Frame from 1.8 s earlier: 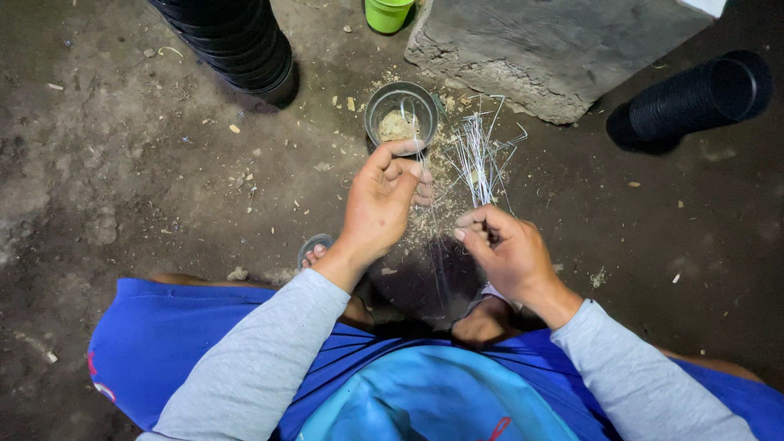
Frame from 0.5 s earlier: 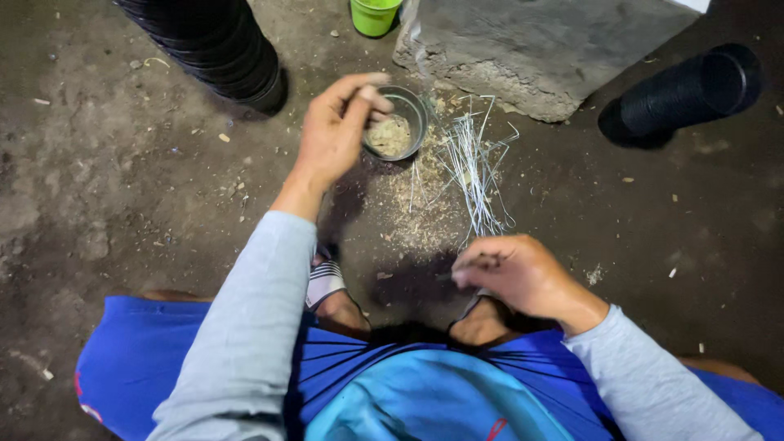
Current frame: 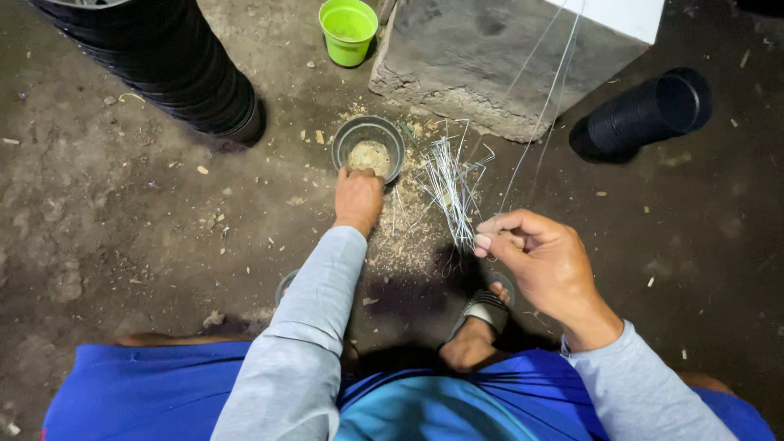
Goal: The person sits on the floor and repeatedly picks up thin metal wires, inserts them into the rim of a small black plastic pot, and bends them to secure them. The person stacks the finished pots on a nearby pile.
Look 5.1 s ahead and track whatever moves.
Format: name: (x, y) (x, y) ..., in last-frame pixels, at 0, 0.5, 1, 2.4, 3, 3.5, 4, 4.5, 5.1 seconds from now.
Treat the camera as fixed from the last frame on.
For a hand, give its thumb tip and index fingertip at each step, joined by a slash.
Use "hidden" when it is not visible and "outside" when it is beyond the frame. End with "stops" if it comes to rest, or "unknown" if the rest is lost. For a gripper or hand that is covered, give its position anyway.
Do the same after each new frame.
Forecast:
small black plastic pot: (369, 149) (367, 139) (456, 231) (439, 235) (431, 232) (432, 229) (433, 236) (435, 237) (429, 235)
thin metal wire hanger: (540, 110) (557, 101) (585, 75) (492, 118) (439, 125) (468, 137) (518, 110) (501, 126) (482, 125)
left hand: (379, 177)/(383, 180) (381, 168)/(382, 159) (428, 216)/(437, 204) (455, 251)/(451, 228) (449, 250)/(450, 243) (440, 265)/(442, 262) (442, 255)/(436, 231) (453, 256)/(456, 245) (451, 244)/(449, 238)
right hand: (486, 239)/(480, 229) (501, 220)/(499, 212) (503, 207)/(506, 196) (463, 251)/(466, 237) (453, 257)/(458, 238) (454, 268)/(460, 257) (463, 260)/(454, 246) (463, 255)/(460, 255) (448, 256)/(457, 255)

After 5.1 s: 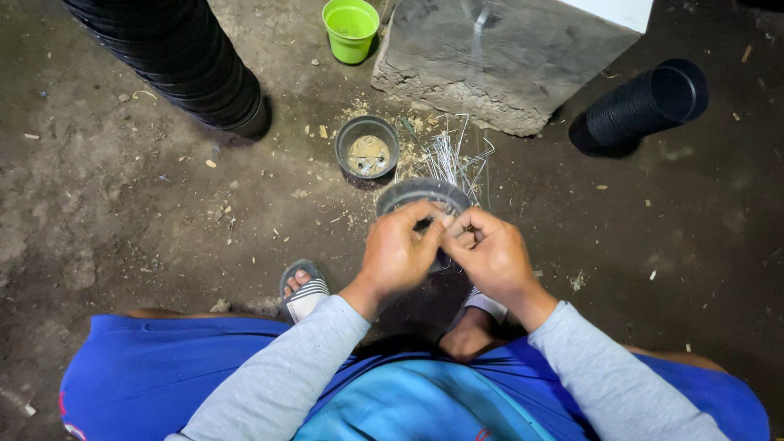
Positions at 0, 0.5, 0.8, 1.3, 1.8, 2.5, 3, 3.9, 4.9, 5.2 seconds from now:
small black plastic pot: (424, 218) (423, 234) (423, 244) (421, 239) (422, 236) (415, 244) (441, 249) stops
thin metal wire hanger: (473, 110) (466, 109) (481, 103) (481, 105) (470, 99) (419, 91) (412, 112) (389, 125) (385, 132) (381, 132)
left hand: (444, 224)/(443, 220) (443, 227)/(442, 225) (440, 227)/(438, 227) (442, 225)/(438, 216) (433, 216)/(427, 213) (371, 170)/(378, 178) (389, 185)/(387, 176) (440, 231)/(445, 224) stops
right hand: (442, 238)/(451, 237) (439, 245)/(446, 243) (440, 259)/(436, 251) (440, 256)/(438, 248) (465, 217)/(467, 212) (486, 196)/(480, 196) (485, 202)/(487, 203) (470, 216)/(463, 211) (466, 217)/(464, 212) (459, 226)/(463, 220)

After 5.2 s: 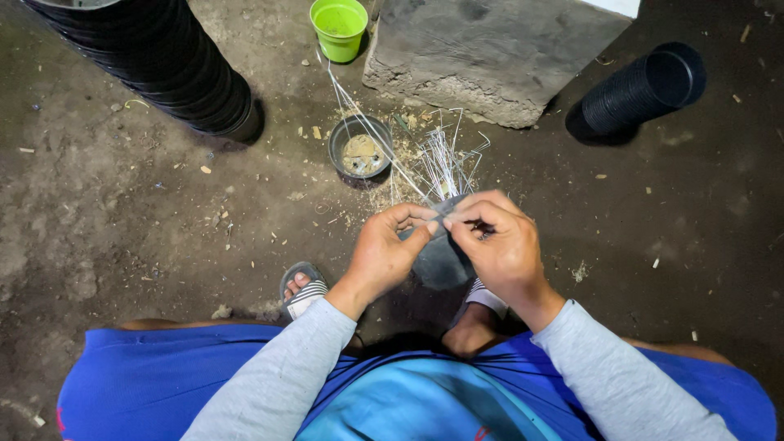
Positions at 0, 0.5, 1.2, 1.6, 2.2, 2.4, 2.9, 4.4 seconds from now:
small black plastic pot: (440, 245) (426, 227) (424, 216) (423, 232) (427, 249) (423, 251) (417, 257) (332, 169)
thin metal wire hanger: (370, 132) (392, 105) (407, 100) (399, 103) (415, 110) (408, 113) (392, 124) (370, 2)
left hand: (436, 229)/(438, 219) (433, 238)/(437, 227) (436, 247)/(435, 241) (437, 241)/(435, 237) (439, 239)/(444, 225) (435, 233)/(436, 228) (430, 227)/(427, 225) (305, 195)/(296, 160)
right hand: (452, 224)/(456, 218) (452, 237)/(452, 221) (447, 245)/(453, 236) (445, 246)/(448, 233) (451, 238)/(449, 241) (449, 240)/(447, 241) (438, 246)/(441, 249) (400, 219)/(387, 197)

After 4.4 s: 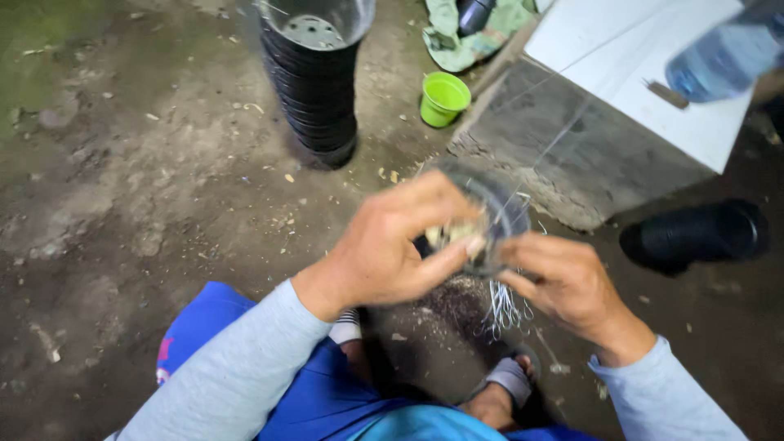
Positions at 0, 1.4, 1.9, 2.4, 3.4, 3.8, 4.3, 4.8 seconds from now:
left hand: (468, 240)/(471, 212) (280, 102)/(259, 75) unknown
right hand: (497, 280)/(495, 259) (460, 141)/(477, 140) (502, 400)/(520, 422) (516, 393)/(531, 409) (512, 394)/(524, 397) (509, 385)/(522, 405) (500, 382)/(516, 402) (504, 300)/(509, 285)

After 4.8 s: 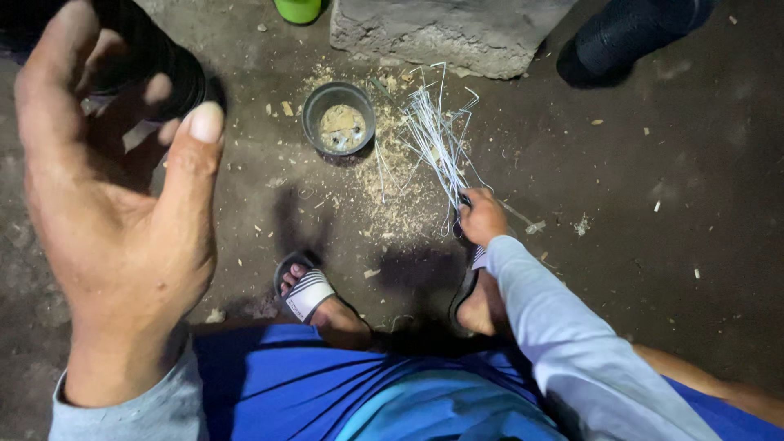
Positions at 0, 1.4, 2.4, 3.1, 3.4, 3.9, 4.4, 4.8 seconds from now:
thin metal wire hanger: (443, 159) (476, 212) (467, 234) (466, 247) (460, 239) (458, 228) (459, 223) (438, 198)
left hand: (197, 153)/(101, 67) (437, 229)/(441, 219) (472, 228)/(477, 215) (459, 214)/(459, 218) (452, 212)/(454, 216) (456, 212)/(460, 206) (454, 205)/(456, 209) (402, 151)/(407, 155)
right hand: (454, 195)/(454, 177) (466, 228)/(460, 215) (477, 227)/(463, 222) (469, 221)/(467, 226) (479, 213)/(471, 225) (475, 212)/(475, 216) (472, 205)/(470, 215) (488, 221)/(467, 220)

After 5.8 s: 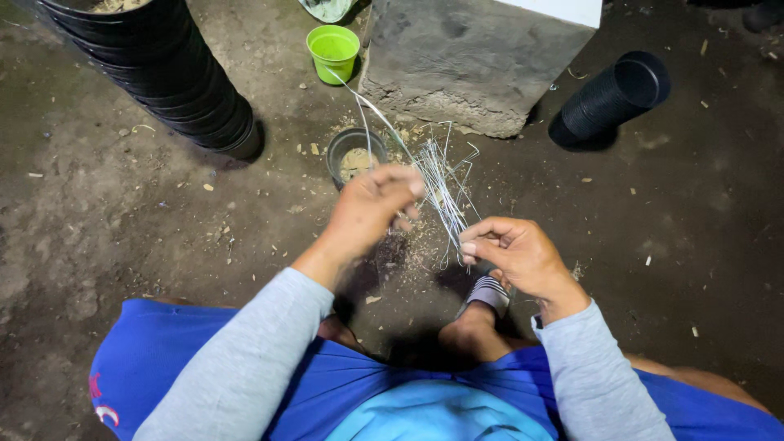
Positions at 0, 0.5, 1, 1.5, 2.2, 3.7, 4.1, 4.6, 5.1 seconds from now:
thin metal wire hanger: (392, 153) (390, 173) (396, 173) (398, 181) (392, 192) (390, 193) (401, 196) (416, 212) (418, 215)
left hand: (413, 187)/(419, 180) (431, 213)/(430, 210) (431, 218)/(433, 209) (417, 199)/(429, 187) (405, 193)/(416, 171) (391, 169)/(399, 152) (405, 190)/(420, 169) (407, 194)/(429, 178) (409, 190)/(430, 182)
right hand: (468, 247)/(460, 241) (463, 246)/(457, 242) (469, 244)/(460, 239) (452, 255)/(441, 242) (456, 246)/(444, 230) (445, 260)/(441, 247) (468, 241)/(469, 219) (473, 239)/(467, 236) (489, 239)/(476, 235)

